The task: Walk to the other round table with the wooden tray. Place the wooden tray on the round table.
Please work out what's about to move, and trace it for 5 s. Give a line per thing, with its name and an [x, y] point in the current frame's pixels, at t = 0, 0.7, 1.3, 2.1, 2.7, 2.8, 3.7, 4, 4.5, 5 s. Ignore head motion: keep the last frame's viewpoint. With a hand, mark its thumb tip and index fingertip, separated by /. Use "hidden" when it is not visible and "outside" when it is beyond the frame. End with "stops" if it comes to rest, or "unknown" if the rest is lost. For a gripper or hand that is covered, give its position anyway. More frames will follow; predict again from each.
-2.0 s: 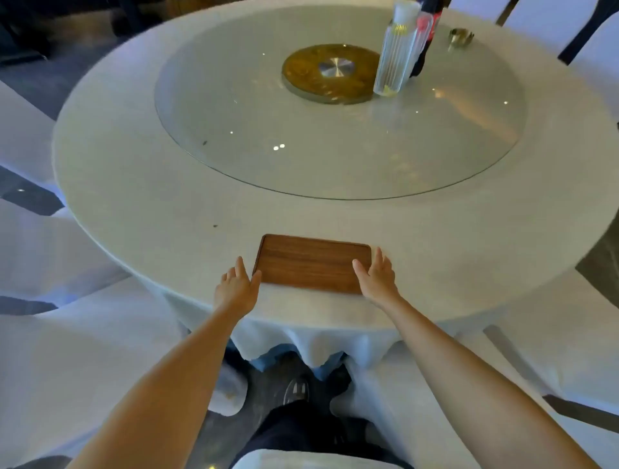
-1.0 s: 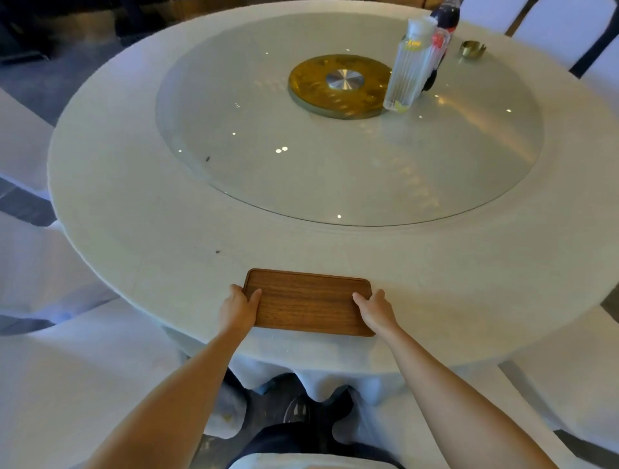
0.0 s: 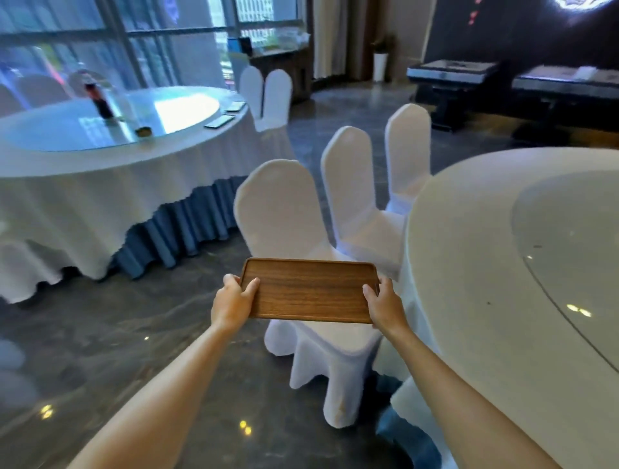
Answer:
wooden tray with straight grain: [309, 290] [124, 244] [132, 180] [191, 124] [229, 109] [232, 106] [221, 112] [221, 116] stops
left hand: [255, 275]/[239, 281] [67, 244]/[56, 253] [94, 178]/[86, 186] [171, 121]/[168, 126] [212, 109]/[208, 115] [215, 106]/[211, 113] [206, 116]/[206, 122] [207, 122]/[209, 124] [206, 126]/[207, 131] [206, 126]/[207, 131]
right hand: [368, 283]/[372, 281] [171, 226]/[185, 224] [167, 169]/[175, 169] [213, 120]/[219, 123] [246, 103]/[250, 105] [248, 99]/[252, 102] [231, 105]/[232, 109] [229, 110]/[231, 114] stops

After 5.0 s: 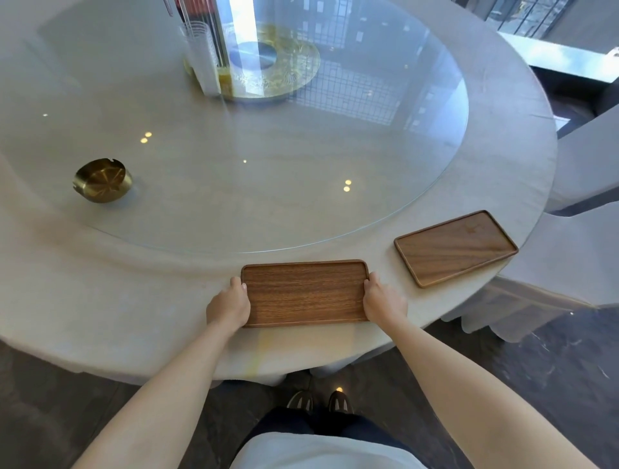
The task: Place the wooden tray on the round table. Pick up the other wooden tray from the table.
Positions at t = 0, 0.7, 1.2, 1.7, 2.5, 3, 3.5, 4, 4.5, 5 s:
wooden tray with diagonal grain: [456, 248] [456, 248] [451, 248] [445, 250] [379, 232] [310, 275] [307, 292] [303, 293] [302, 293] [314, 291]
left hand: [240, 281]/[234, 290] [335, 236]/[326, 251] [405, 244]/[386, 257] [409, 248]/[384, 257] [330, 229]/[316, 242] [257, 266]/[240, 279] [254, 283]/[237, 294] [247, 283]/[232, 295] [265, 286]/[236, 294] [281, 286]/[255, 299]
right hand: [370, 279]/[371, 288] [425, 242]/[433, 254] [516, 223]/[516, 231] [502, 228]/[503, 237] [447, 216]/[446, 231] [376, 265]/[378, 280] [372, 284]/[376, 300] [367, 287]/[373, 301] [366, 279]/[370, 292] [369, 283]/[377, 296]

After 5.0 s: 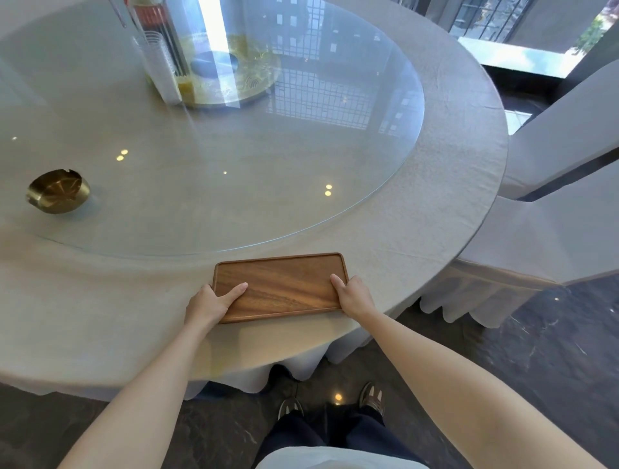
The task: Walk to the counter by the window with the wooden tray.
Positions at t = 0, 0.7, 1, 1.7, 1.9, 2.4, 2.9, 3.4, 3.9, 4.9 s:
wooden tray with diagonal grain: [280, 286] [520, 270] outside outside outside outside outside outside outside outside
left hand: [244, 282]/[220, 298] [495, 243]/[449, 241] outside outside outside outside outside outside outside outside
right hand: [332, 273]/[344, 286] [597, 293]/[589, 311] outside outside outside outside outside outside outside outside

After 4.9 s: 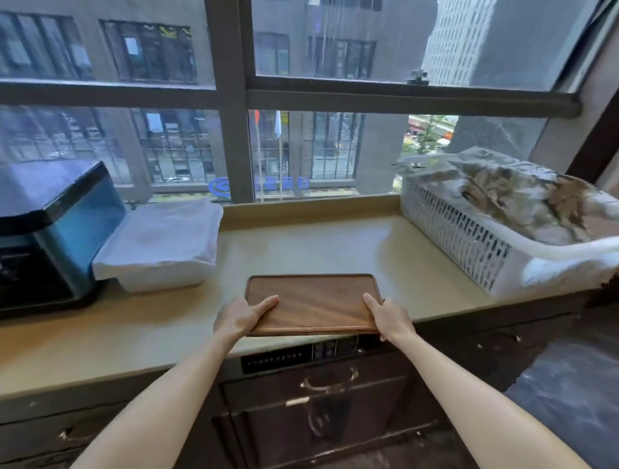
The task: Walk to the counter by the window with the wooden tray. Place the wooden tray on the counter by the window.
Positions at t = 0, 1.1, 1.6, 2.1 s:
wooden tray with diagonal grain: [312, 304] [302, 226] [299, 226] [298, 224]
left hand: [278, 294]/[254, 315] [281, 222]/[264, 236] [277, 220]/[260, 234] [276, 218]/[257, 228]
right hand: [365, 292]/[378, 309] [332, 217]/[341, 227] [329, 217]/[336, 227] [327, 214]/[334, 224]

